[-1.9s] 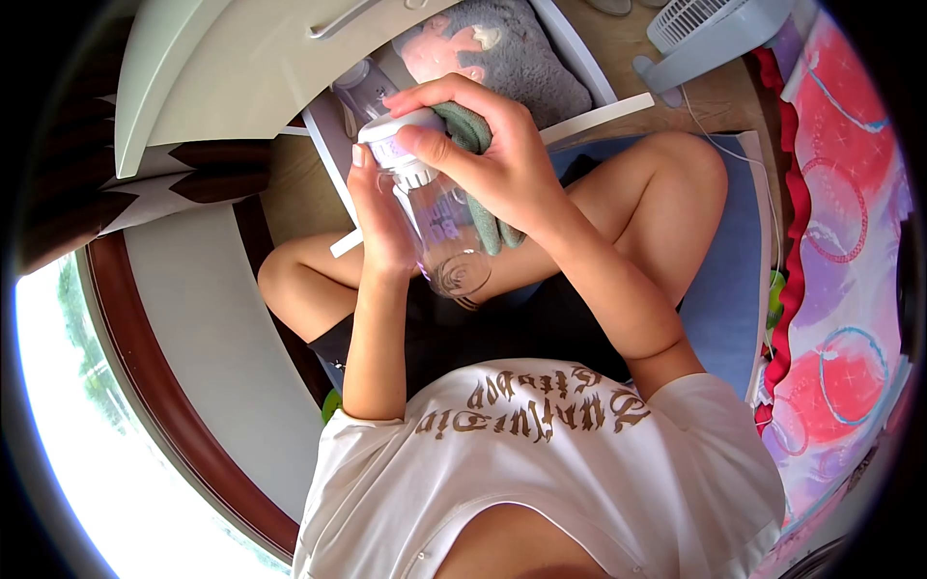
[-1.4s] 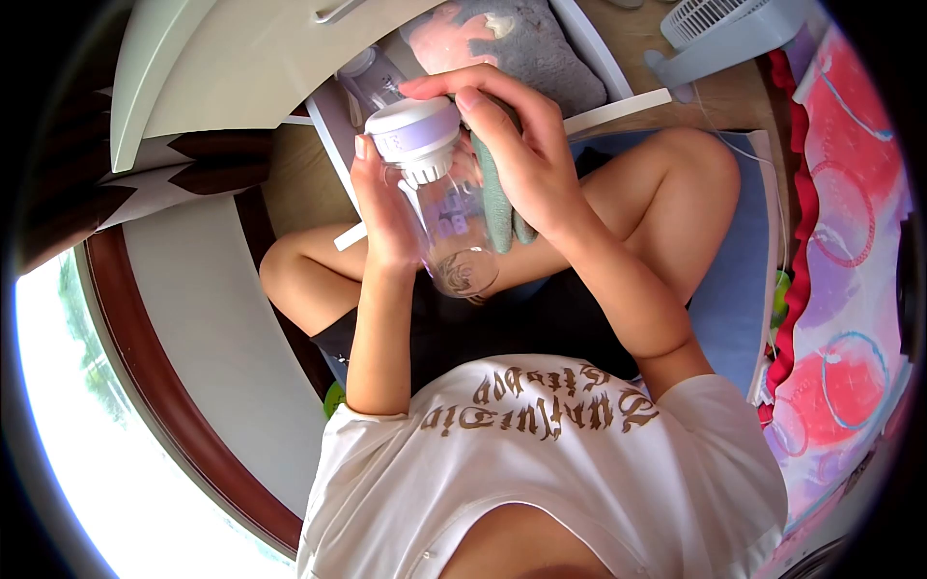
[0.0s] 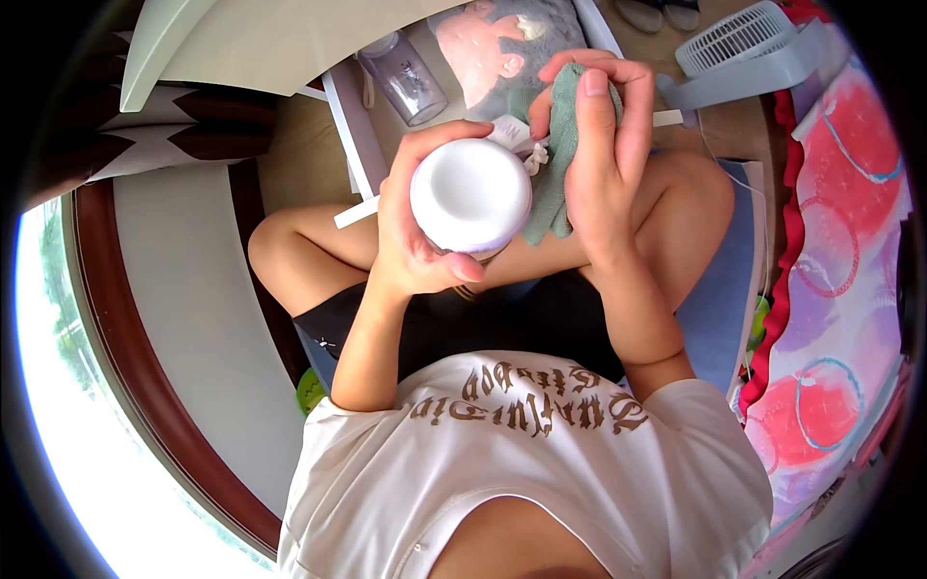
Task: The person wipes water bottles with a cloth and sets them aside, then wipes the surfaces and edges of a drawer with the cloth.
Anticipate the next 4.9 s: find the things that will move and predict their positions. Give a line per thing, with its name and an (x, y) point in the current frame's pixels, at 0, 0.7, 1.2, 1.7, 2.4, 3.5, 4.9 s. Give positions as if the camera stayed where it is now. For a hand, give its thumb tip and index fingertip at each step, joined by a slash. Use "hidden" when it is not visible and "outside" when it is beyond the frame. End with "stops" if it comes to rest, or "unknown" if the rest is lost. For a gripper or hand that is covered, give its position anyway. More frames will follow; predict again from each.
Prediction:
clear bottle with purple lid: (471, 203) (439, 222) (454, 238) (480, 238) (455, 205) (390, 262) (459, 257)
green cloth: (558, 152) (550, 192) (588, 216) (584, 189) (561, 182) (593, 178) (589, 162)
left hand: (482, 286)/(466, 128) (514, 302)/(393, 147) (516, 329)/(407, 154) (525, 243)/(491, 169) (521, 232)/(442, 140) (293, 185)/(398, 135) (429, 357)/(479, 200)
right hand: (594, 74)/(576, 70) (475, 327)/(451, 216) (647, 233)/(631, 127) (532, 183)/(536, 152) (517, 190)/(517, 155) (605, 106)/(592, 86) (588, 85)/(589, 73)

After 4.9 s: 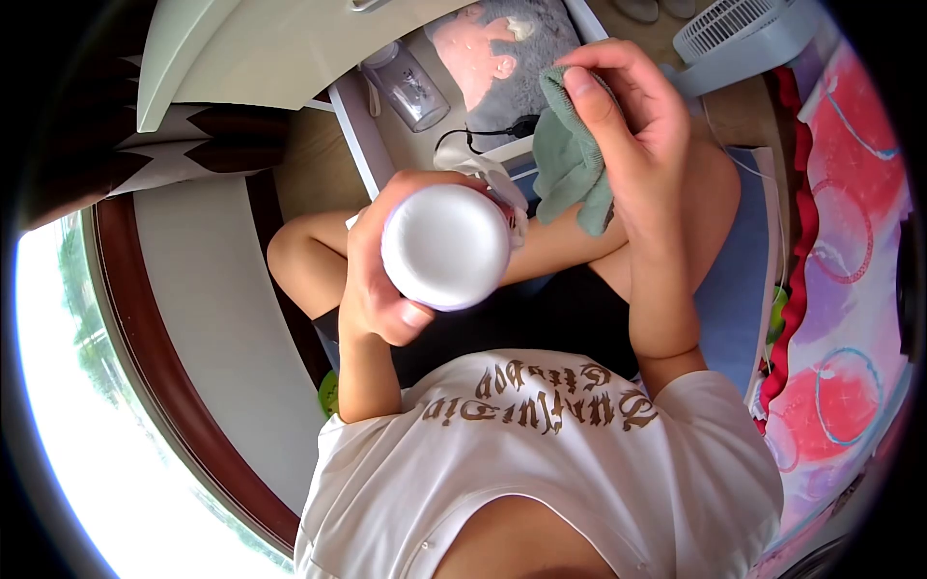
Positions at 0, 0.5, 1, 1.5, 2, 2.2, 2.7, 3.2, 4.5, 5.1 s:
clear bottle with purple lid: (446, 249) (435, 213) (416, 197) (406, 183) (385, 221) (385, 225) (343, 176) (363, 149) (403, 78) (403, 78)
clear bottle with white lid: (406, 88) (406, 88) (406, 88) (406, 88) (406, 88) (406, 88) (406, 88) (406, 88) (393, 64) (429, 76)
green cloth: (571, 152) (566, 165) (550, 203) (569, 180) (536, 199) (523, 204) (568, 173) (562, 159) (578, 151) (588, 151)
left hand: (418, 342)/(467, 197) (500, 227)/(452, 125) (465, 213)/(477, 137) (268, 139)/(373, 88) (267, 153)/(361, 101) (266, 161)/(371, 89) (214, 190)/(274, 99) (379, 139)/(325, 103) (421, 132)/(440, 95) (455, 140)/(461, 93)
right hand: (562, 78)/(563, 66) (569, 96)/(564, 77) (496, 201)/(504, 186) (565, 110)/(568, 95) (511, 141)/(513, 131) (495, 162)/(500, 155) (560, 105)/(562, 92) (565, 91)/(567, 76) (579, 81)/(579, 72) (584, 79)/(588, 70)

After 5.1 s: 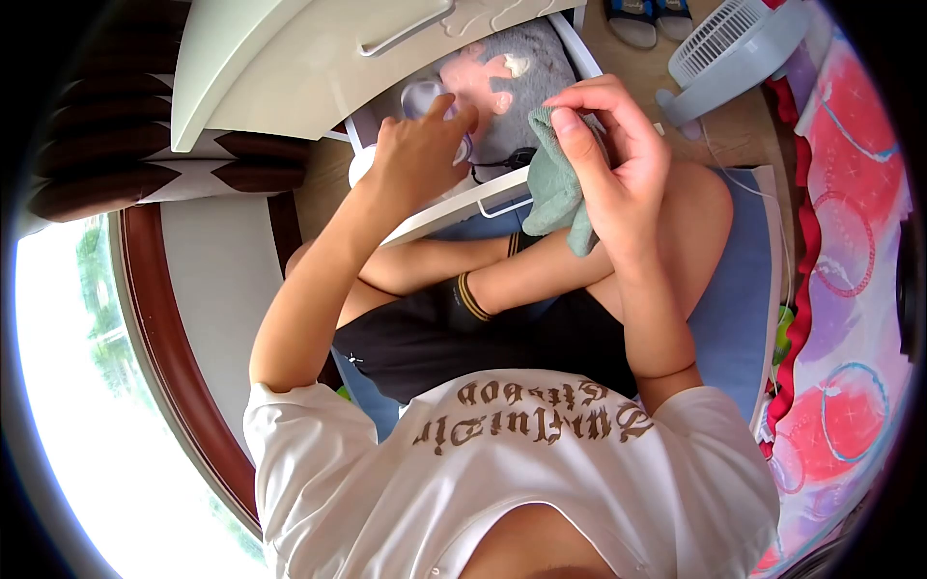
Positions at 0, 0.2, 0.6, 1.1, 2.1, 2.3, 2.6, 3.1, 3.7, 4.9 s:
clear bottle with white lid: (432, 113) (448, 150) (433, 165) (456, 209) (444, 204) (448, 212) (453, 223) (441, 224) (477, 210) (477, 214)
green cloth: (556, 181) (569, 176) (578, 178) (566, 175) (517, 248) (515, 245) (524, 247) (514, 235) (537, 203) (530, 203)
left hand: (457, 171)/(462, 128) (469, 170)/(465, 130) (421, 228)/(402, 166) (442, 322)/(399, 238) (466, 245)/(396, 189) (477, 262)/(422, 194) (456, 267)/(395, 185) (499, 266)/(370, 160) (511, 254)/(407, 162) (508, 246)/(409, 160)
right hand: (550, 117)/(555, 109) (569, 106)/(570, 100) (568, 104)/(573, 84) (516, 157)/(512, 112) (460, 210)/(474, 114) (478, 199)/(474, 107) (531, 174)/(465, 119) (491, 188)/(468, 109) (505, 179)/(487, 125) (501, 181)/(484, 130)

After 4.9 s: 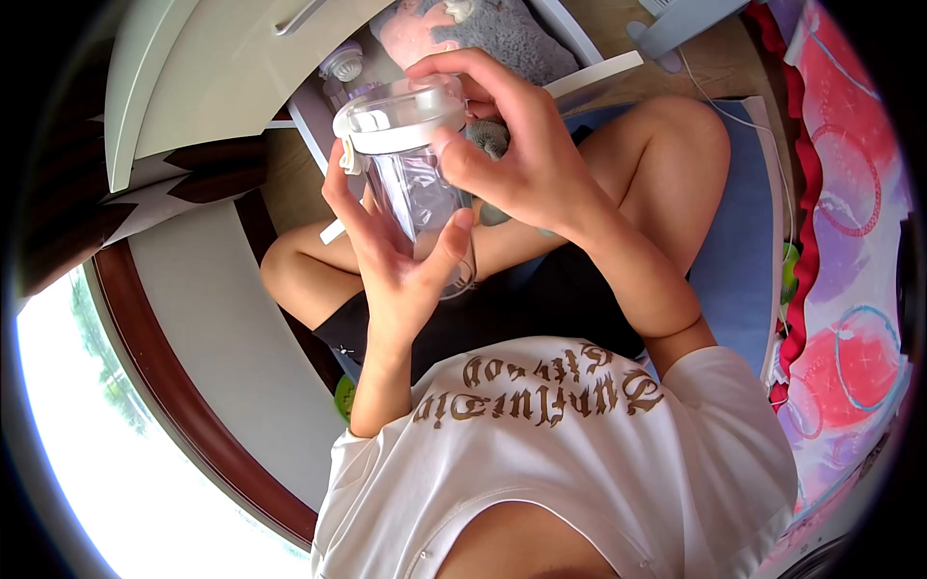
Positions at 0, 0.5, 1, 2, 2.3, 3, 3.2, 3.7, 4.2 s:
clear bottle with white lid: (416, 185) (415, 184) (391, 195) (719, 550) (668, 505) (432, 220) (422, 228) (344, 245) (266, 246)
green cloth: (487, 159) (489, 158) (481, 209) outside (670, 546) (548, 397) (507, 317) (428, 150) (214, 225)
left hand: (468, 214)/(339, 137) (469, 216)/(341, 136) (458, 236)/(323, 150) (673, 533)/(802, 475) (637, 496)/(722, 392) (478, 262)/(385, 106) (459, 263)/(385, 105) (318, 294)/(346, 122) (194, 257)/(284, 154)
right hand: (447, 139)/(418, 84) (447, 139)/(420, 81) (389, 168)/(383, 90) unknown

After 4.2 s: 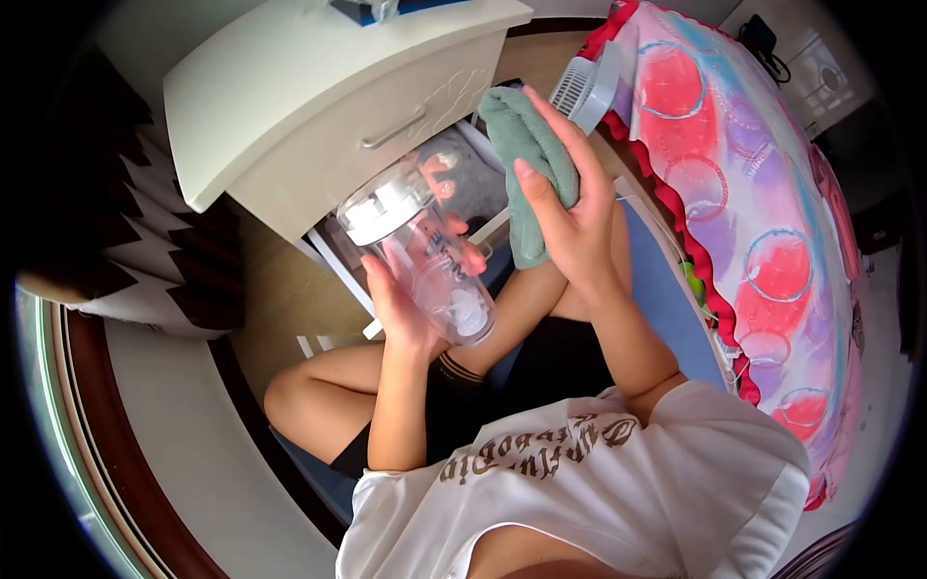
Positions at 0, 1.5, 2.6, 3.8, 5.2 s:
clear bottle with white lid: (423, 258) (394, 230) (402, 233) (403, 253) (372, 258)
green cloth: (526, 166) (474, 228) (422, 229) (416, 222) (459, 298)
left hand: (346, 261)/(434, 203) (423, 240)/(322, 218) (428, 245)/(362, 195) (410, 239)/(365, 201) (308, 251)/(381, 196)
right hand: (526, 156)/(539, 91) (469, 243)/(453, 185) (439, 238)/(395, 221) (424, 239)/(377, 225) (467, 306)/(442, 276)

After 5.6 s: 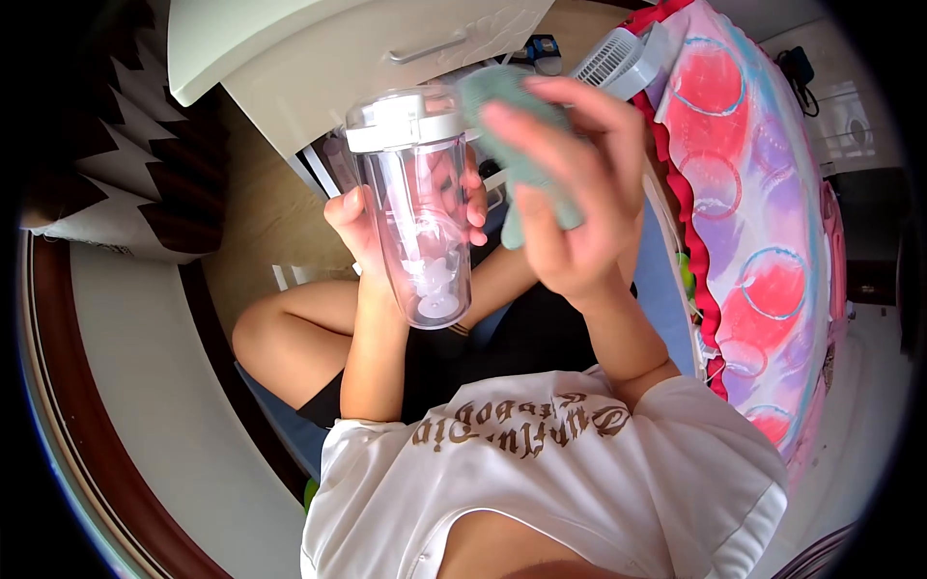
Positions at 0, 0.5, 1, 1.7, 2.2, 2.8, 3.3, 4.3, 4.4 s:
clear bottle with white lid: (420, 214) (480, 198) (441, 152) (398, 152) (395, 158) (388, 149) stops
green cloth: (519, 148) (564, 146) (600, 177) (600, 171) (567, 172) (459, 155) (415, 193) (353, 173) (332, 186)
left hand: (321, 193)/(455, 136) (491, 225)/(479, 131) (434, 172)/(484, 127) (389, 153)/(433, 138) (369, 154)/(424, 133) (375, 261)/(367, 249) (387, 264)/(365, 255) (379, 284)/(329, 280) (382, 284)/(334, 284)
right hand: (528, 163)/(506, 108) (562, 141)/(567, 92) (620, 148)/(623, 121) (617, 146)/(617, 125) (582, 132)/(570, 111) (456, 121)/(422, 128) (388, 203)/(379, 197) (366, 168)/(322, 170) (356, 183)/(315, 187)

